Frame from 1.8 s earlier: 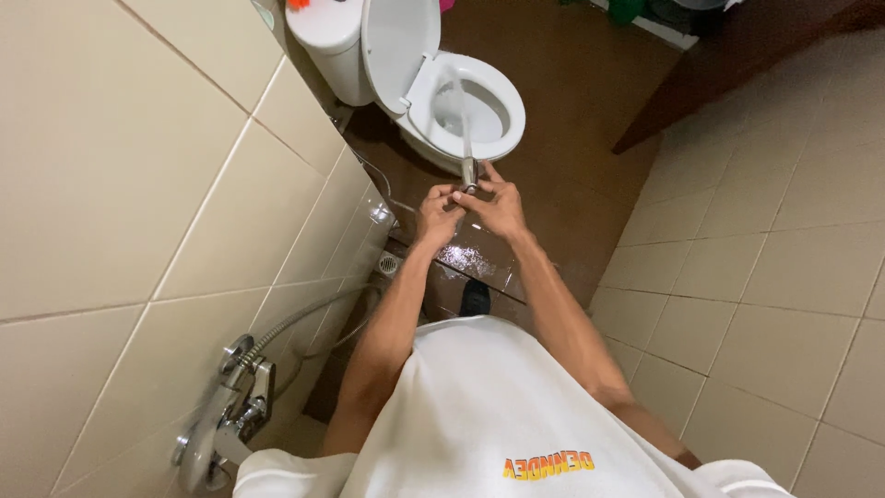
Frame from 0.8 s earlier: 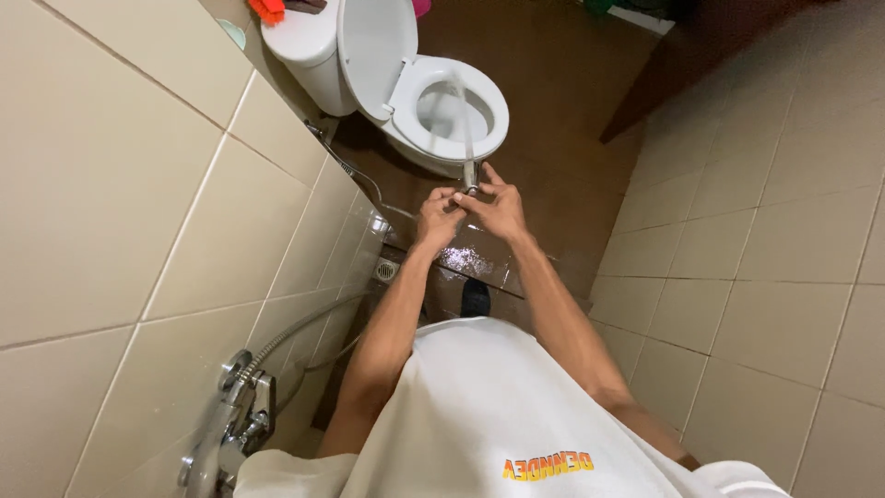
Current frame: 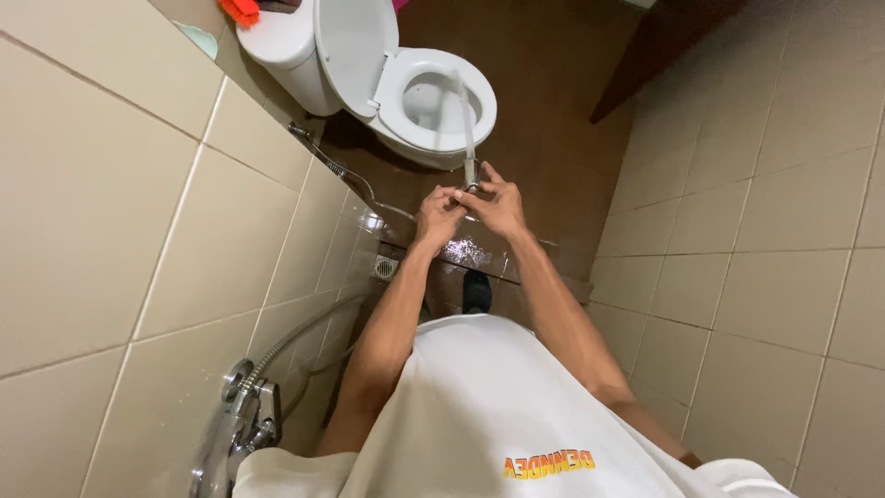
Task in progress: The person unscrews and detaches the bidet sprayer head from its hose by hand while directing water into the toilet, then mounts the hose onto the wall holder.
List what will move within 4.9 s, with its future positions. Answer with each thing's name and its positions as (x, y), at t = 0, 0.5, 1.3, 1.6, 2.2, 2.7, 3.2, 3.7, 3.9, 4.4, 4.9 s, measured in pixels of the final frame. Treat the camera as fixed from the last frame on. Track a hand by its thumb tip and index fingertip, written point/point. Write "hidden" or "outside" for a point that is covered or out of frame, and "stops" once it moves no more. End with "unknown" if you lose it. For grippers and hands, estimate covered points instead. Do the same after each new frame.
chrome bidet sprayer with hose: (470, 174) (483, 181) (488, 188) (487, 191) (476, 199) (466, 204) (452, 208) (443, 209) (439, 208) stops
left hand: (464, 208)/(465, 203) (476, 212)/(474, 208) (479, 219)/(479, 216) (477, 222)/(476, 220) (471, 227)/(469, 227) (463, 231)/(460, 233) (455, 237)/(450, 238) (448, 239)/(443, 238) (443, 239)/(441, 239) (442, 238)/(438, 238) (443, 234)/(438, 230)
right hand: (459, 196)/(464, 188) (471, 200)/(475, 195) (476, 205)/(481, 204) (474, 206)/(481, 205) (465, 215)/(470, 213) (455, 219)/(461, 218) (444, 225)/(451, 228) (437, 228)/(442, 226) (433, 228)/(439, 226) (431, 228)/(439, 223) (432, 226)/(440, 215)

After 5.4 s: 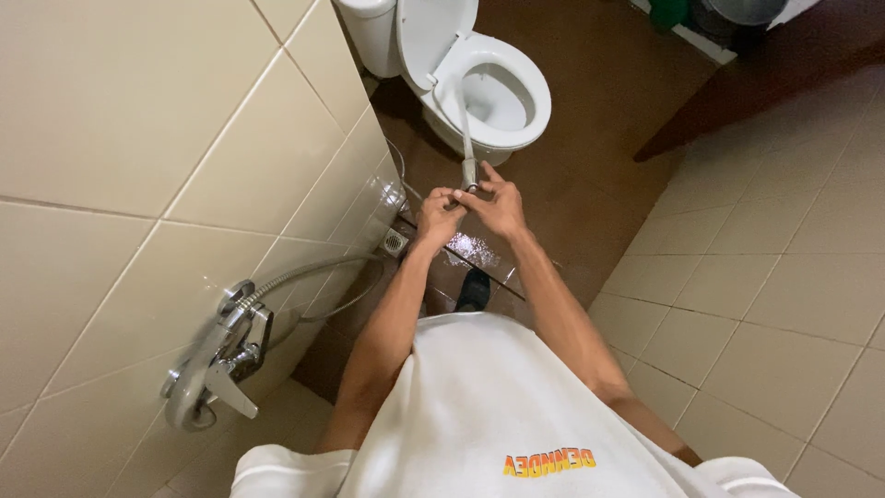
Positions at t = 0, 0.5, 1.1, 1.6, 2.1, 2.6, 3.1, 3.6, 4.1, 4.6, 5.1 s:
chrome bidet sprayer with hose: (470, 174) (472, 173) (480, 165) (492, 162) (501, 159) (510, 160) (519, 166) (524, 170) (521, 170) (511, 167) (497, 169)
left hand: (467, 207)/(461, 203) (466, 208)/(458, 196) (472, 200)/(470, 192) (481, 197)/(478, 187) (490, 192)/(488, 185) (497, 193)/(496, 186) (506, 198)/(504, 190) (508, 201)/(508, 192) (507, 201)/(507, 193) (501, 198)/(496, 190) (487, 203)/(484, 195)
right hand: (459, 197)/(466, 190) (460, 196)/(468, 186) (468, 187)/(473, 176) (477, 183)/(484, 174) (487, 178)/(495, 168) (495, 180)/(503, 171) (505, 183)/(512, 177) (509, 189)/(516, 182) (506, 187)/(513, 183) (496, 185)/(503, 177) (484, 189)/(490, 182)

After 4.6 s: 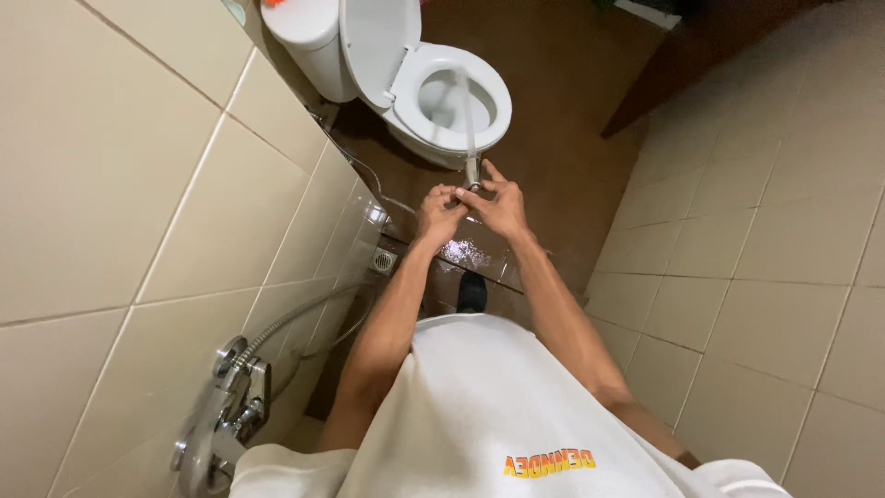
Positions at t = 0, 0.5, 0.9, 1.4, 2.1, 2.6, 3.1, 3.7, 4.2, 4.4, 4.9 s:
chrome bidet sprayer with hose: (473, 173) (460, 178) (449, 187) (442, 195) (439, 206) (447, 209) (459, 210) (471, 205) (478, 202) (479, 199) (487, 194)
left hand: (469, 205)/(464, 198) (457, 212)/(453, 204) (448, 220)/(438, 210) (445, 227)/(439, 222) (443, 237)/(440, 239) (448, 239)/(442, 246) (457, 240)/(450, 247) (466, 235)/(461, 243) (470, 231)/(467, 235) (472, 227)/(468, 233) (477, 223)/(473, 225)
right hand: (461, 194)/(467, 184) (450, 200)/(455, 192) (440, 208)/(447, 200) (434, 215)/(439, 211) (433, 226)/(442, 224) (437, 227)/(447, 227) (448, 228)/(455, 231) (459, 220)/(467, 224) (465, 219)/(472, 224) (465, 213)/(472, 219) (472, 208)/(478, 211)

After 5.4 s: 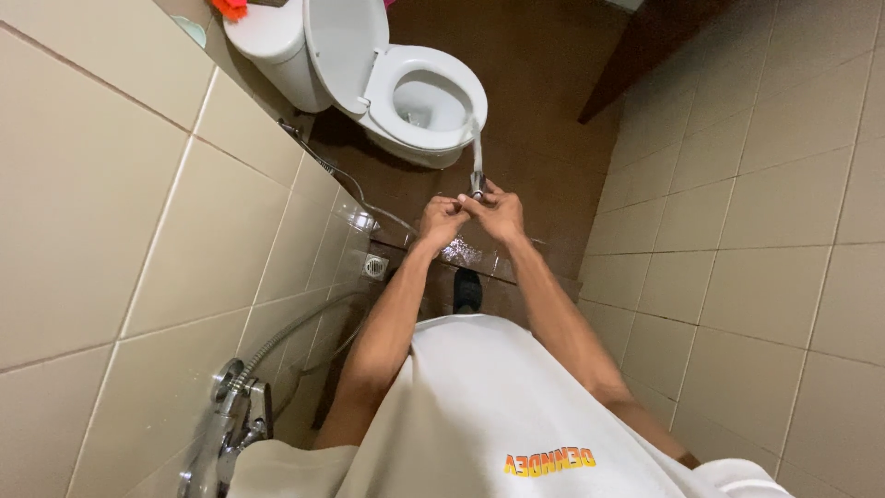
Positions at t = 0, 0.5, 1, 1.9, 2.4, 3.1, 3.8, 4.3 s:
chrome bidet sprayer with hose: (477, 184) (479, 186) (472, 187) (464, 187) (472, 186) (478, 178) (477, 172) (464, 166)
left hand: (469, 215)/(465, 216) (472, 216)/(467, 219) (465, 216)/(460, 220) (458, 215)/(455, 222) (464, 214)/(461, 220) (469, 208)/(466, 206) (469, 203)/(462, 196) (458, 200)/(449, 191)
right hand: (464, 201)/(470, 204) (465, 202)/(473, 206) (458, 202)/(465, 208) (452, 202)/(461, 205) (459, 202)/(465, 204) (465, 194)/(473, 196) (463, 190)/(470, 187) (450, 187)/(456, 178)

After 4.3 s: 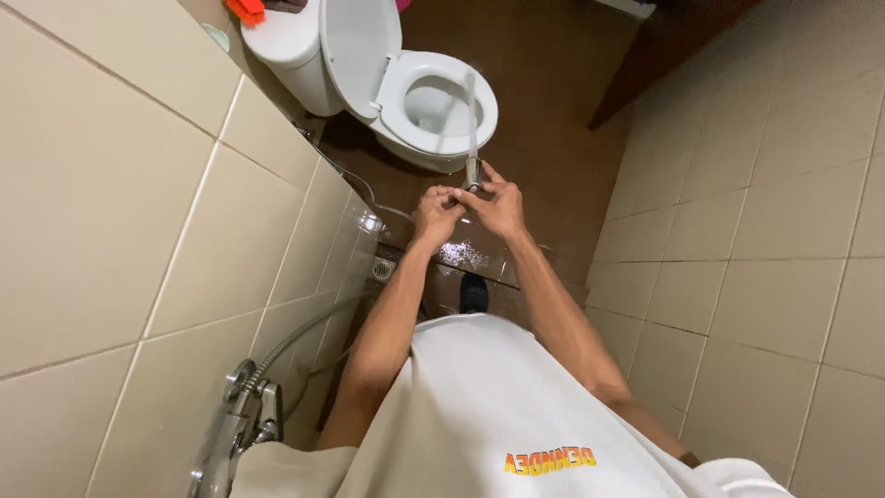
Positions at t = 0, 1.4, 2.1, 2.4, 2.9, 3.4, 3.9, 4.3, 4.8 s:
chrome bidet sprayer with hose: (473, 173) (436, 176) (437, 176) (444, 176) (456, 175) (466, 177) (479, 183) (486, 189) (489, 196)
left hand: (466, 206)/(458, 196) (440, 207)/(431, 202) (438, 209)/(430, 202) (444, 209)/(438, 203) (453, 208)/(448, 203) (465, 209)/(458, 204) (472, 213)/(463, 205) (479, 217)/(473, 213) (481, 224)/(476, 224)
right hand: (459, 194)/(465, 185) (427, 199)/(434, 188) (428, 199)/(435, 189) (433, 197)/(440, 187) (444, 196)/(450, 187) (454, 197)/(460, 190) (465, 200)/(473, 197) (473, 205)/(479, 204) (475, 212)/(480, 213)

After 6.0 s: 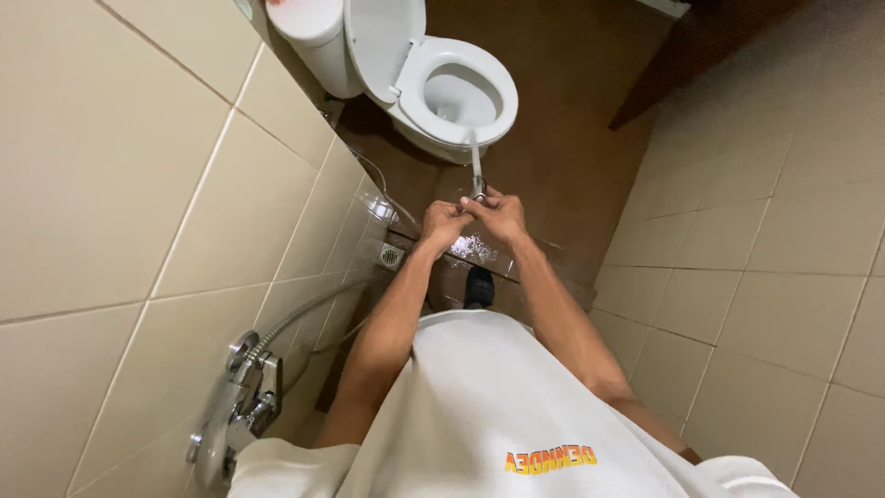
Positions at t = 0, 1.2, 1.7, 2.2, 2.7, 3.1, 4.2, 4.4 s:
chrome bidet sprayer with hose: (478, 188) (441, 191) (438, 187) (440, 179) (445, 173) (443, 175) stops
left hand: (473, 215)/(470, 221) (441, 220)/(440, 228) (439, 220)/(437, 221) (443, 214)/(433, 205) (447, 207)/(441, 201) (446, 207)/(439, 201) (441, 217)/(434, 209) (444, 214)/(434, 207)
right hand: (467, 204)/(473, 208) (432, 209)/(440, 211) (430, 207)/(437, 202) (433, 201)/(439, 193) (437, 195)/(443, 186) (435, 197)/(441, 188) stops

